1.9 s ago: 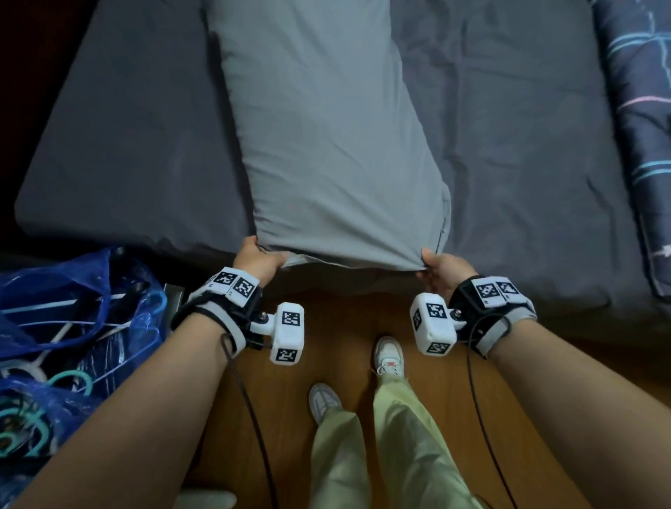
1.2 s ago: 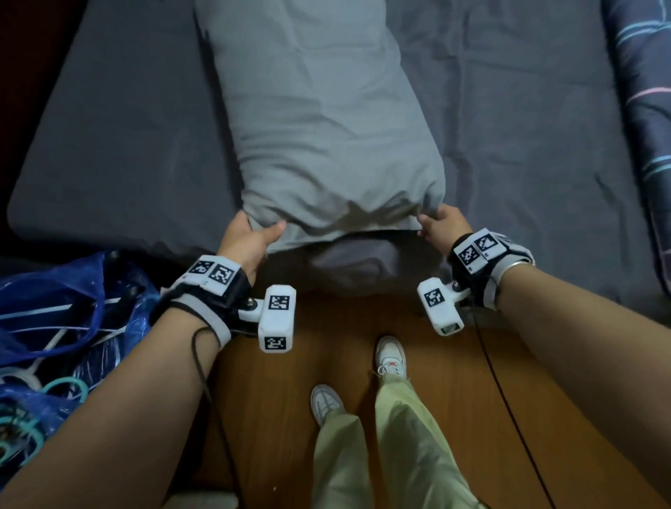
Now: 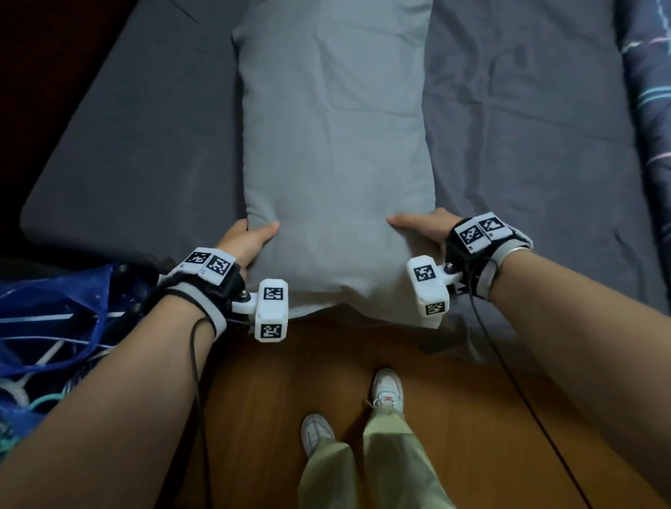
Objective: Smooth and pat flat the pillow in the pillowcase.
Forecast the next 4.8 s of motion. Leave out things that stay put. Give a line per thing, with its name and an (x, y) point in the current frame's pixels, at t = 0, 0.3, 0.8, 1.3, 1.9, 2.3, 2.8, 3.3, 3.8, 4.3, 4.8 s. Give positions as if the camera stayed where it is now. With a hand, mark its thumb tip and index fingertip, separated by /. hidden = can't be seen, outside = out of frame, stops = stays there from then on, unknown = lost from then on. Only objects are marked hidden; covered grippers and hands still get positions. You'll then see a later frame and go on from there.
gray pillow in pillowcase: (335, 134) (339, 138) (328, 142) (328, 139) (332, 145) (336, 137) (345, 155) (344, 158) (334, 172) (343, 171) (352, 182)
left hand: (281, 222)/(275, 223) (288, 230)/(281, 229) (242, 144)/(247, 145) (250, 135)/(240, 140) (261, 165)/(250, 171) (258, 162)/(249, 171) (259, 174)/(252, 180) (245, 169)/(236, 182) (254, 257)/(261, 273) (264, 283)/(275, 289) (253, 301)/(254, 316)
right hand: (378, 218)/(414, 222) (405, 233)/(423, 227) (329, 117)/(365, 101) (334, 107)/(374, 91) (405, 153)/(425, 171) (436, 155)/(445, 160) (440, 205)/(442, 212) (453, 210)/(457, 214) (377, 279)/(422, 262) (401, 255)/(410, 262) (420, 243)/(438, 258)

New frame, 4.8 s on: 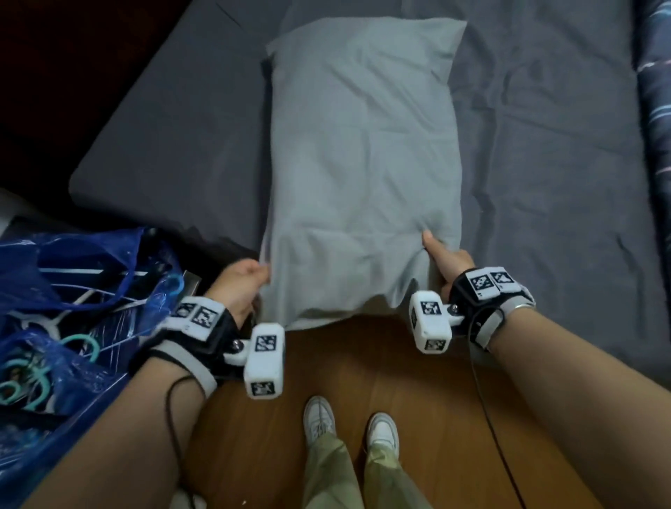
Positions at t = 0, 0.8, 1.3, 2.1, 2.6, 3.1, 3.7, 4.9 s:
gray pillow in pillowcase: (364, 163) (366, 181) (363, 178) (361, 146) (345, 125) outside outside (198, 15)
left hand: (266, 262)/(265, 273) (303, 340)/(297, 331) (274, 300)/(257, 311) (289, 214)/(292, 223) (260, 191)/(269, 202) outside/(132, 15) outside (97, 70)/(111, 98)
right hand: (421, 223)/(441, 246) (427, 342)/(429, 342) (462, 305)/(465, 310) (435, 236)/(429, 255) (417, 220)/(418, 229) (319, 56)/(319, 48) outside (207, 128)/(222, 133)

